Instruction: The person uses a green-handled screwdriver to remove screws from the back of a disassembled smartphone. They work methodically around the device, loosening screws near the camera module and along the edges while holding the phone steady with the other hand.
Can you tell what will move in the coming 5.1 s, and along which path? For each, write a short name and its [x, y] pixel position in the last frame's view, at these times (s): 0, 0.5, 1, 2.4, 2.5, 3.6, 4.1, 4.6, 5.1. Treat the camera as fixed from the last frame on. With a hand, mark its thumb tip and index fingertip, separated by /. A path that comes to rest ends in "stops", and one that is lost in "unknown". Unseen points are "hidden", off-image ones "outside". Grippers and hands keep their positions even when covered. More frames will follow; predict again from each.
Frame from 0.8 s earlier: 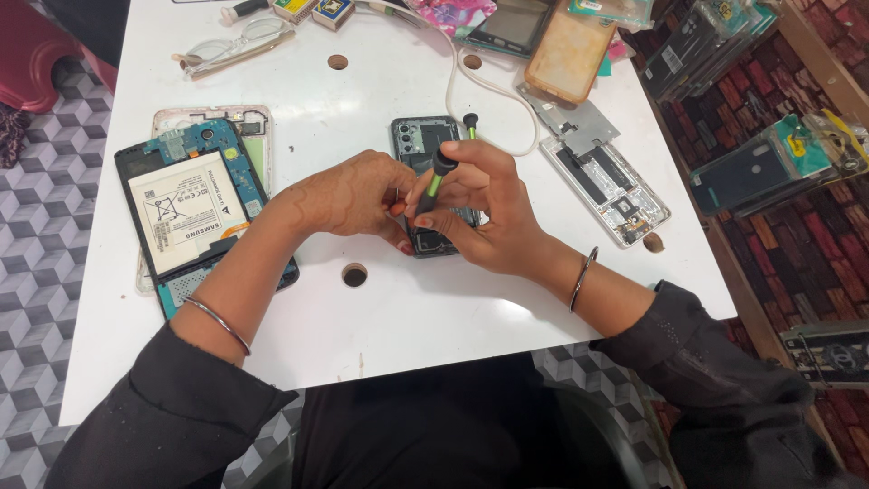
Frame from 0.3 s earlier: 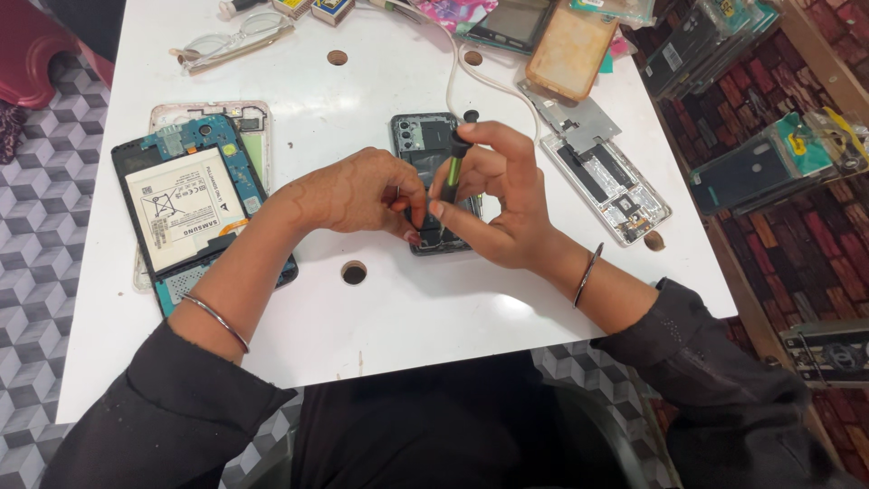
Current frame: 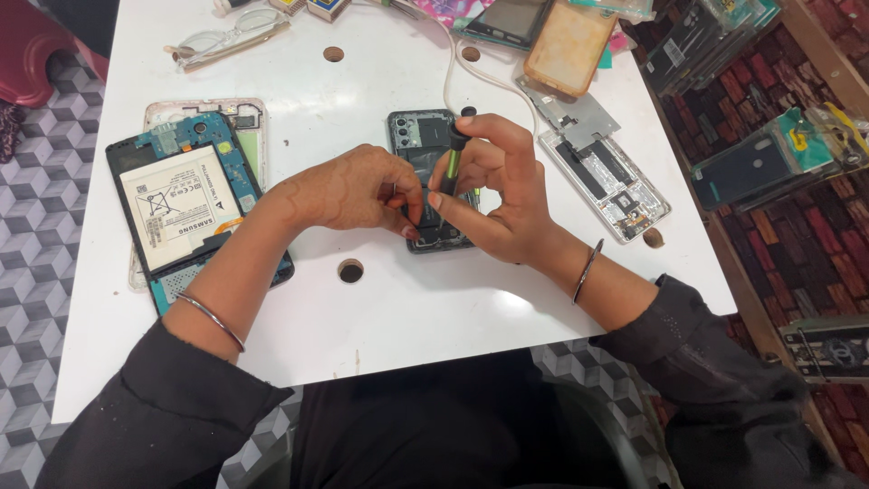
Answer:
green and black screwdriver: [449, 174] [444, 173] [448, 179] [439, 183] [441, 184] [445, 163] stops
green and black screwdriver: [474, 170] [474, 170] hidden [487, 149] [501, 124] hidden hidden hidden hidden
left hand: [411, 242]/[408, 225] [411, 234]/[405, 221] [431, 230]/[421, 212] [440, 241]/[418, 224] [440, 239]/[417, 223] [431, 225]/[429, 213] [428, 220]/[437, 215] stops
right hand: [438, 196]/[467, 125] [437, 200]/[458, 126] [451, 186]/[461, 137] [483, 142]/[497, 108] [495, 123]/[506, 97] [443, 179]/[464, 119] [442, 181]/[462, 115] [447, 175]/[465, 113] [449, 175]/[465, 114]

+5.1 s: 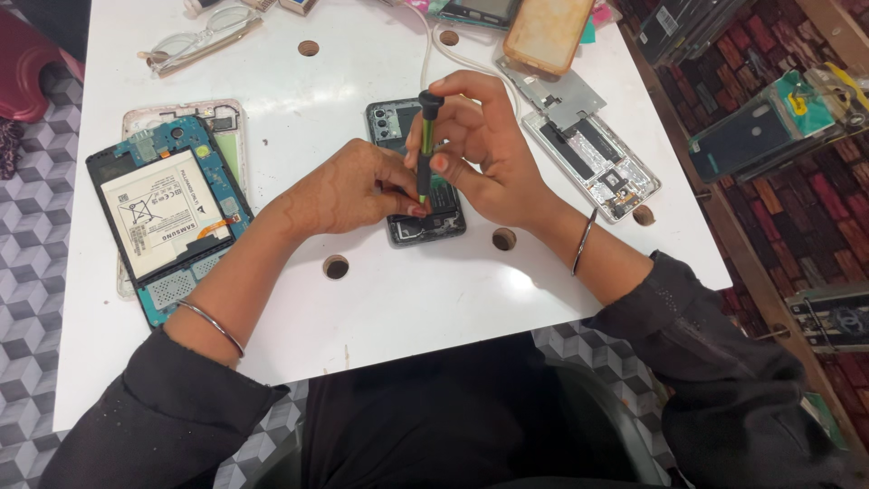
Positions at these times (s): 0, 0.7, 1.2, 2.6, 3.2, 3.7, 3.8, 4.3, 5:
green and black screwdriver: [426, 147] [426, 147] [430, 147] [434, 151] [437, 147] [444, 142] [444, 141] [459, 118] [445, 120]
left hand: [415, 213]/[424, 207] [419, 218]/[422, 208] [412, 223]/[423, 212] [416, 217]/[394, 199] [418, 218]/[396, 201] [409, 235]/[419, 202] [418, 234]/[420, 207] [376, 181]/[386, 172] [240, 130]/[257, 129]
right hand: [430, 166]/[441, 101] [432, 161]/[439, 105] [436, 159]/[446, 101] [439, 158]/[454, 106] [440, 156]/[458, 104] [448, 147]/[472, 94] [448, 148]/[472, 93] [463, 124]/[497, 72] [447, 126]/[468, 85]

